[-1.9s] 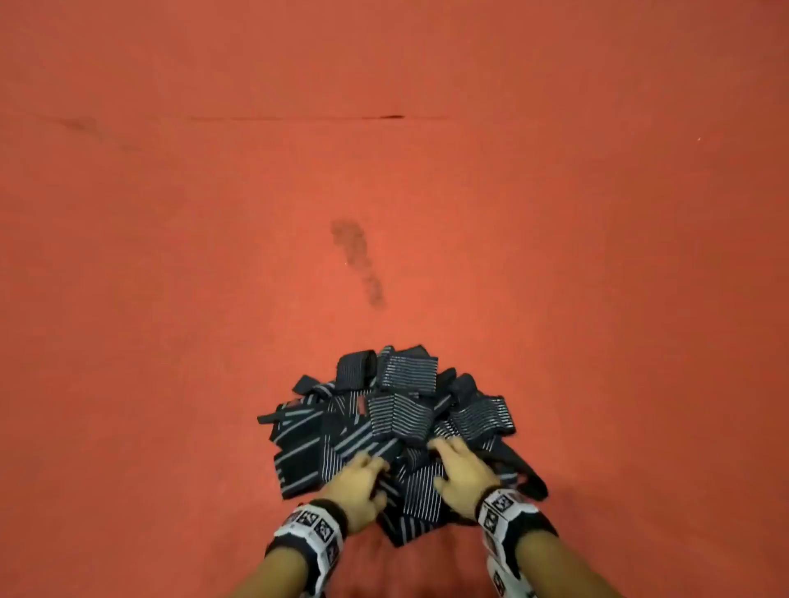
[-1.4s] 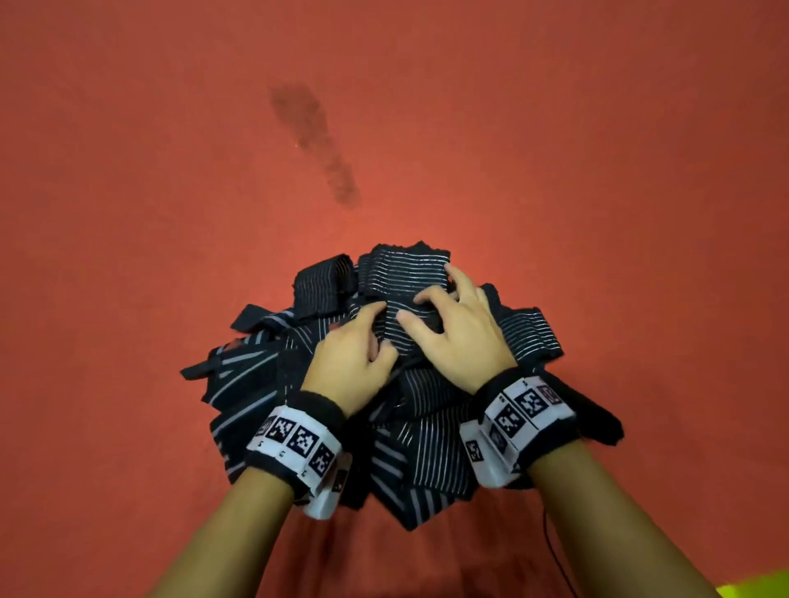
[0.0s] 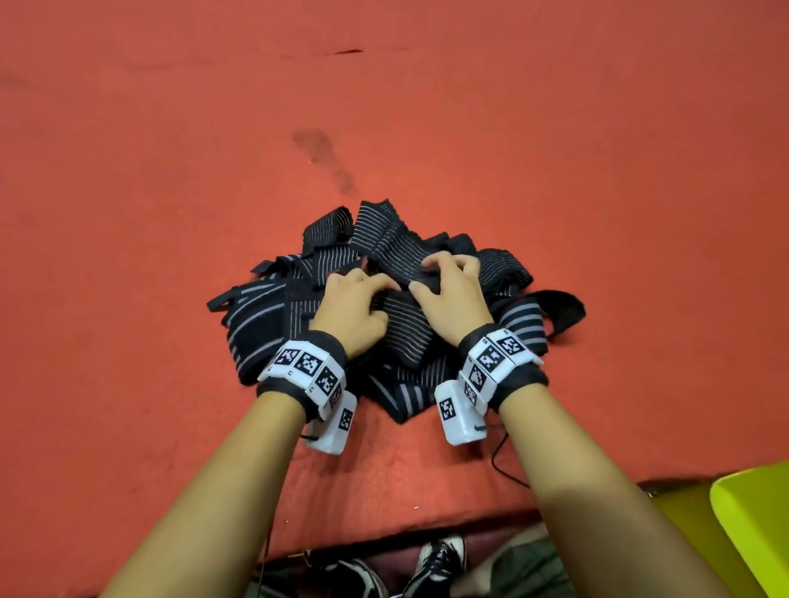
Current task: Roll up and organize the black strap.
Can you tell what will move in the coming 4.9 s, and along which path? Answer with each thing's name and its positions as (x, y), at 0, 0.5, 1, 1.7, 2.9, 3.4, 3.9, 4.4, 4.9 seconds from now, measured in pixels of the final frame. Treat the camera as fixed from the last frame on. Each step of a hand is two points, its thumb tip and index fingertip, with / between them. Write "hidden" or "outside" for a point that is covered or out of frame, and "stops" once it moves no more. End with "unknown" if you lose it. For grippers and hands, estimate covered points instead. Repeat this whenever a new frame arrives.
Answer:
black strap with thin white pinstripes: (404, 302) (392, 300) (389, 350) (404, 390) (405, 441) (421, 433) (423, 442) (420, 440) (421, 450)
black strap with wide grey stripes: hidden hidden (396, 255) (375, 291) stops
left hand: (376, 310)/(396, 287) (371, 294)/(365, 295) (367, 308)/(389, 284) (379, 359)/(390, 328) (373, 392)/(390, 393) (411, 399)/(401, 385) (405, 398)/(409, 395) (394, 397)/(411, 377) (406, 405)/(418, 390)
right hand: (413, 283)/(421, 269) (408, 266)/(420, 298) (387, 330)/(401, 327) (401, 355)/(426, 392) (402, 401)/(406, 381) (408, 382)/(424, 382) (416, 400)/(427, 387) (434, 385)/(418, 362) (433, 383)/(420, 351)

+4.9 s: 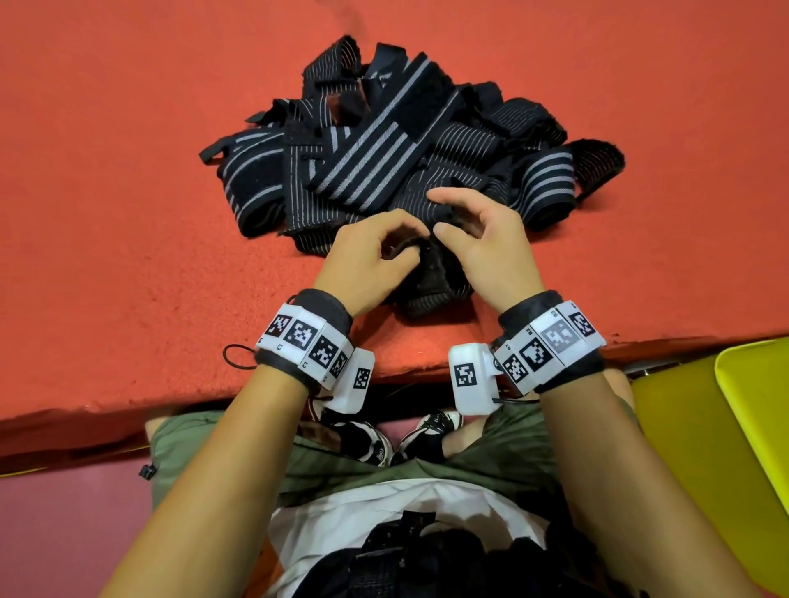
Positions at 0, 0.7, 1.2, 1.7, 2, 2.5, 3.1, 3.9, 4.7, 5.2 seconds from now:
black strap with thin white pinstripes: (429, 265) (425, 262) (423, 271) (428, 242) (432, 245) (437, 247) (437, 246) (453, 224) (442, 240) (453, 238)
left hand: (414, 249)/(428, 236) (417, 231)/(419, 216) (416, 223)/(410, 210) (377, 225)/(390, 206) (401, 196)/(385, 228) (405, 271)/(418, 227) (400, 222)/(412, 193) (418, 227)/(446, 180) (425, 201)/(423, 200) (410, 193)/(418, 185)
right hand: (445, 228)/(432, 193) (437, 241)/(434, 206) (435, 245)/(435, 225) (474, 206)/(487, 200) (464, 210)/(475, 215) (459, 222)/(450, 201) (451, 210)/(451, 200) (467, 183)/(463, 169) (457, 178)/(448, 188) (465, 179)/(457, 200)

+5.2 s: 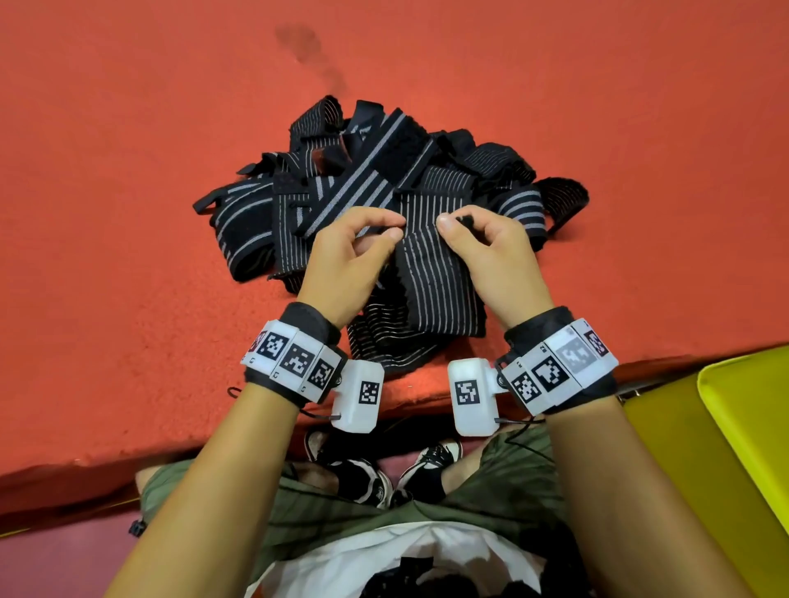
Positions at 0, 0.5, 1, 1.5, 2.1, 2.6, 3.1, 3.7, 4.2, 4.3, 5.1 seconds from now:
black strap with thin white pinstripes: (434, 274) (419, 279) (416, 284) (419, 274) (414, 273) (414, 275) (410, 270) (402, 294) (423, 293) (422, 291) (434, 261)
left hand: (392, 234)/(399, 227) (383, 254)/(396, 234) (393, 249)/(407, 241) (390, 236)/(407, 233) (395, 233)/(392, 249) (396, 248)/(396, 238) (392, 234)/(393, 239) (379, 279)/(388, 269) (398, 259)/(409, 263) (400, 266)/(408, 259) (418, 234)/(420, 234)
right hand: (441, 220)/(435, 240) (429, 231)/(425, 228) (424, 240)/(421, 241) (439, 234)/(442, 225) (431, 225)/(423, 236) (431, 237)/(431, 238) (430, 234)/(419, 219) (413, 265)/(408, 257) (434, 270)/(430, 254) (433, 266)/(430, 249) (448, 250)/(450, 220)

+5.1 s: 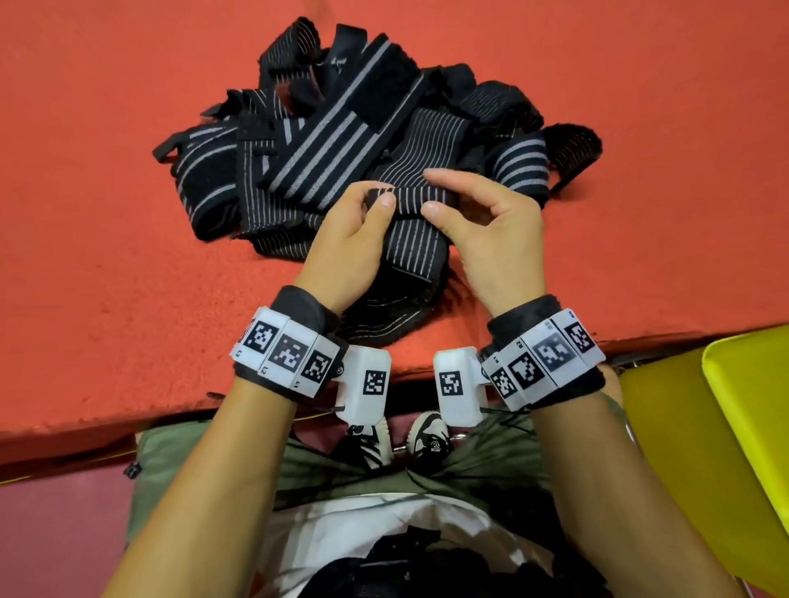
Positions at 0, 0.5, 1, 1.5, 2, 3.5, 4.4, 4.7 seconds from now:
black strap with thin white pinstripes: (412, 222) (422, 208) (393, 221) (374, 229) (384, 223) (386, 219) stops
left hand: (392, 190)/(399, 190) (406, 200)/(410, 187) (380, 220)/(381, 191) (354, 220)/(357, 198) (375, 208)/(369, 195) (379, 214)/(373, 183) (367, 192)/(376, 199) (378, 218)/(370, 185)
right hand: (428, 210)/(431, 173) (448, 192)/(444, 176) (415, 223)/(414, 188) (409, 204)/(397, 196) (410, 227)/(406, 190) (408, 210)/(408, 188) (412, 223)/(417, 178) (444, 228)/(424, 209)

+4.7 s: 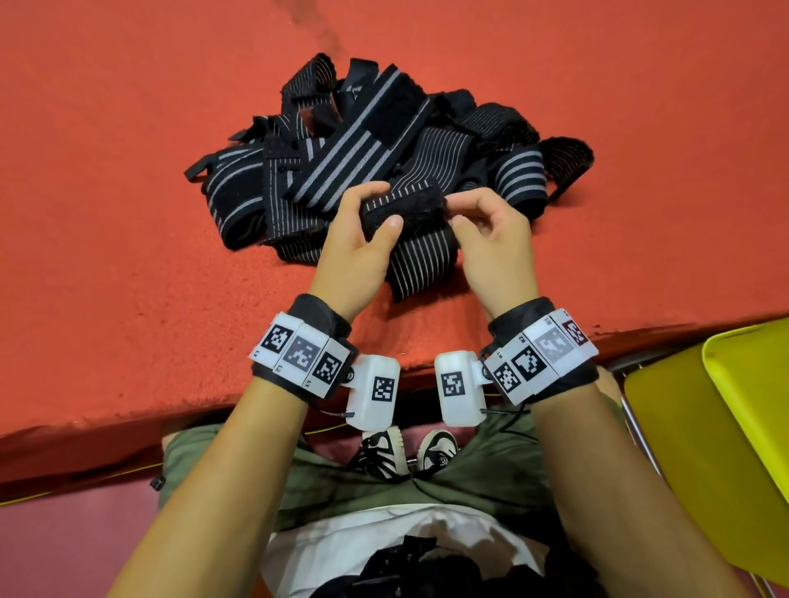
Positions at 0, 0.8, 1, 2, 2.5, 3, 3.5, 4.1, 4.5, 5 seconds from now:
black strap with thin white pinstripes: (407, 216) (404, 222) (408, 223) (417, 238) (414, 231) (412, 230) (403, 231) (395, 223) (394, 219) (390, 218)
left hand: (398, 216)/(389, 188) (396, 235)/(376, 213) (403, 240)/(383, 225) (386, 227)/(413, 205) (394, 208)/(400, 196) (384, 208)/(398, 208) (392, 237)/(398, 212) (394, 231)/(401, 209) (418, 236)/(399, 201) (401, 228)/(382, 211)
right hand: (456, 226)/(438, 209) (439, 232)/(434, 206) (427, 228)/(438, 203) (422, 218)/(442, 214) (420, 216)/(436, 204) (415, 223)/(431, 208) (433, 215)/(438, 196) (422, 209)/(423, 217) (417, 193)/(414, 205) (417, 209)/(418, 219)

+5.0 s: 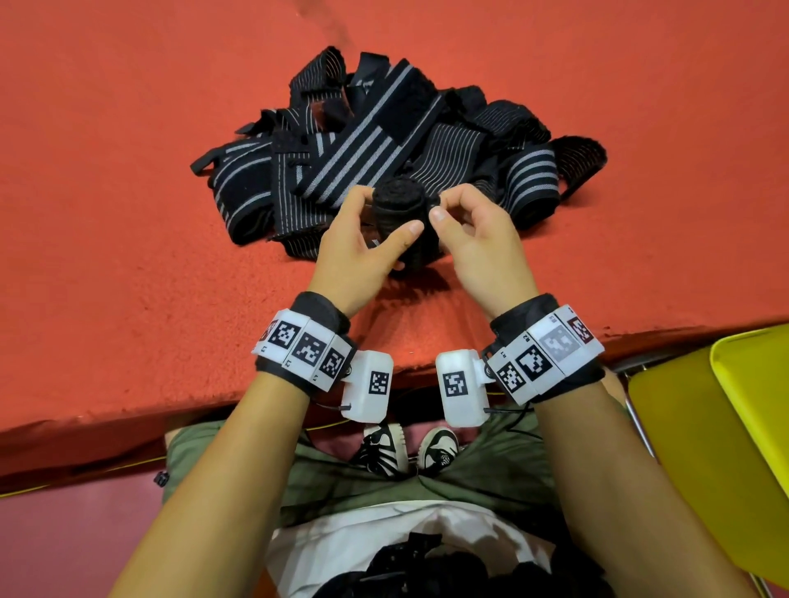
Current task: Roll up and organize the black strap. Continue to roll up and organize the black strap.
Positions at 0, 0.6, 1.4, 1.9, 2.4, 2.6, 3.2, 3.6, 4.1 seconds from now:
black strap with thin white pinstripes: (403, 216) (427, 222) (601, 209) (595, 210) (600, 202) (592, 194) stops
black strap with wide grey stripes: (369, 134) (369, 134) (369, 134) (369, 134) (369, 134) (369, 134) (401, 101) (401, 111) (405, 144)
left hand: (412, 226)/(393, 208) (433, 241)/(412, 240) (581, 228)/(586, 188) (584, 211)/(582, 179) (581, 210)/(582, 184) (577, 204)/(580, 185) (392, 153)/(374, 106) (395, 142)/(375, 150) (378, 142)/(389, 173)
right hand: (430, 207)/(431, 217) (443, 211)/(447, 214) (606, 226)/(618, 197) (600, 201)/(614, 204) (609, 213)/(619, 194) (602, 210)/(592, 203) (422, 151)/(426, 130) (419, 142)/(445, 103) (401, 151)/(430, 130)

